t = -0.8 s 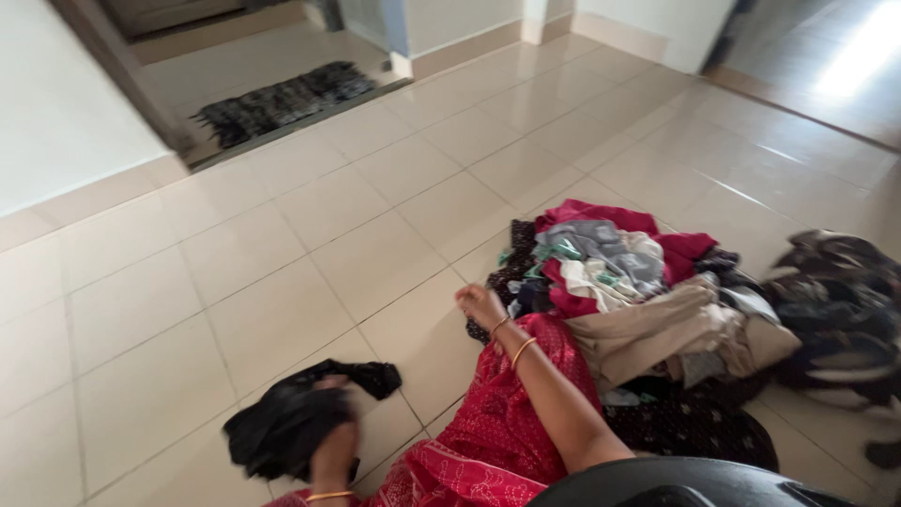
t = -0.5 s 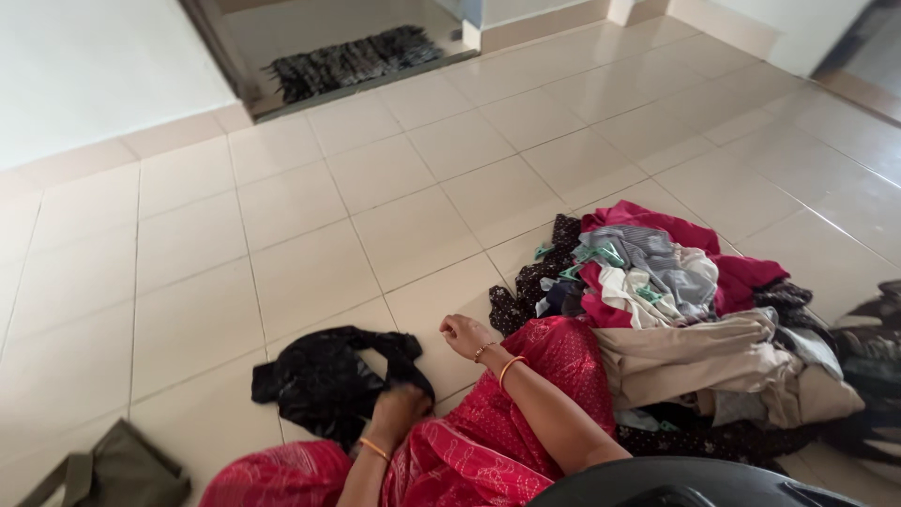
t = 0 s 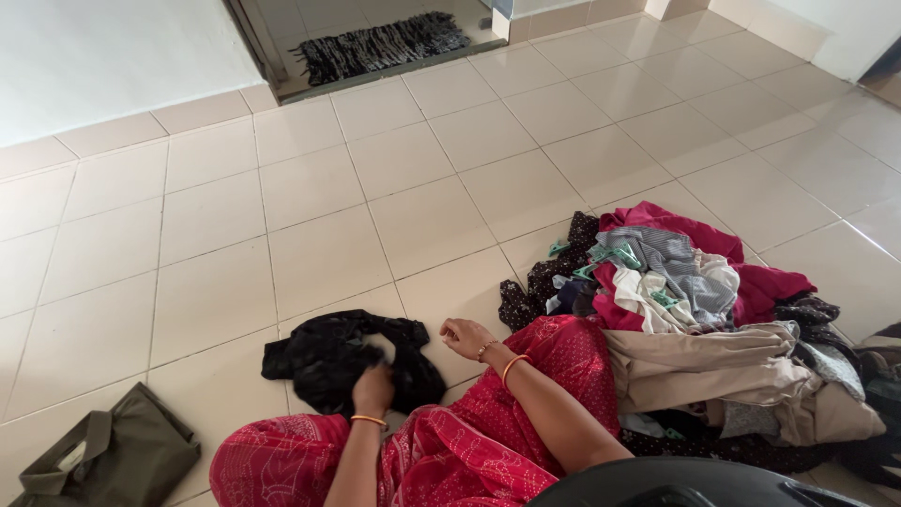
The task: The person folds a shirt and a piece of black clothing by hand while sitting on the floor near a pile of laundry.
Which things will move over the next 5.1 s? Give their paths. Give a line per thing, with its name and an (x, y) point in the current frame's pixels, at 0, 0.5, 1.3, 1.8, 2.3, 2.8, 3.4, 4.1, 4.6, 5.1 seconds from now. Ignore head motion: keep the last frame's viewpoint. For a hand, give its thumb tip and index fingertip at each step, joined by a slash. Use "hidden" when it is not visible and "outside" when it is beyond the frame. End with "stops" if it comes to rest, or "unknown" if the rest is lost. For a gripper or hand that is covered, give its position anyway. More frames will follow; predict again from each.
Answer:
black long-sleeved garment: (338, 359) (401, 332) (429, 323) (386, 324) (376, 348) (386, 341) (347, 355) (359, 348) (384, 352) (386, 355)
left hand: (389, 370)/(391, 368) (395, 356)/(385, 335) (308, 339)/(303, 330) (304, 285)/(299, 278) (347, 356)/(353, 341) (408, 394)/(400, 387) (384, 339)/(399, 314) (388, 373)/(397, 353) (378, 379)/(380, 376) (354, 377)/(362, 367)
right hand: (443, 338)/(444, 334) (500, 282)/(493, 273) (574, 259)/(577, 257) (435, 368)/(430, 331) (451, 327)/(445, 318) (495, 292)/(496, 276) (436, 374)/(426, 371) (464, 289)/(459, 286) (452, 320)/(447, 307) (471, 299)/(463, 291)

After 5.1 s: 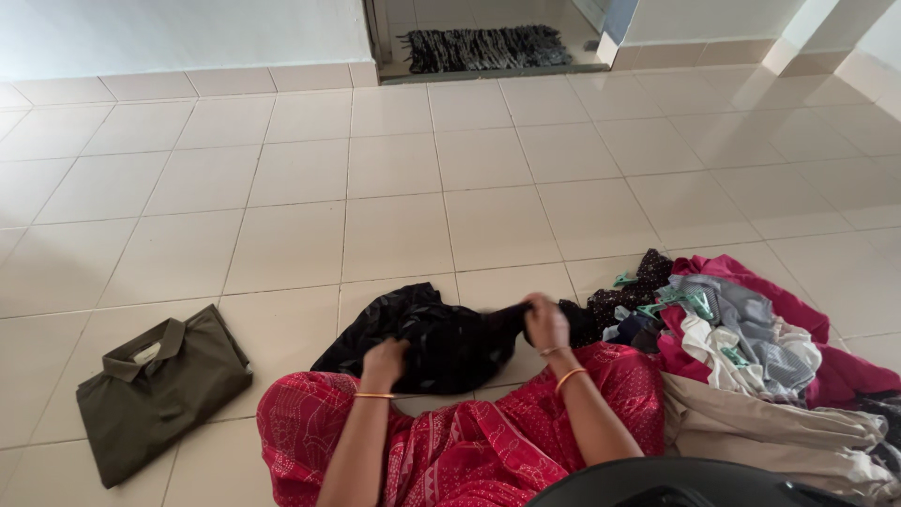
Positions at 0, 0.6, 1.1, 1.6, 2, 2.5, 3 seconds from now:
black long-sleeved garment: (436, 344) (449, 337) (440, 363) (431, 252) (429, 250) (431, 249) (425, 266)
left hand: (402, 356)/(411, 350) (413, 304)/(419, 308) (399, 319)/(393, 301) (417, 343)/(399, 310) (429, 372)/(432, 340) (435, 323)/(448, 353) (359, 307)/(343, 301)
right hand: (531, 311)/(525, 301) (565, 298)/(557, 297) (535, 280)/(540, 292) (468, 348)/(473, 329) (433, 352)/(449, 321) (463, 309)/(459, 303) (499, 316)/(497, 308)

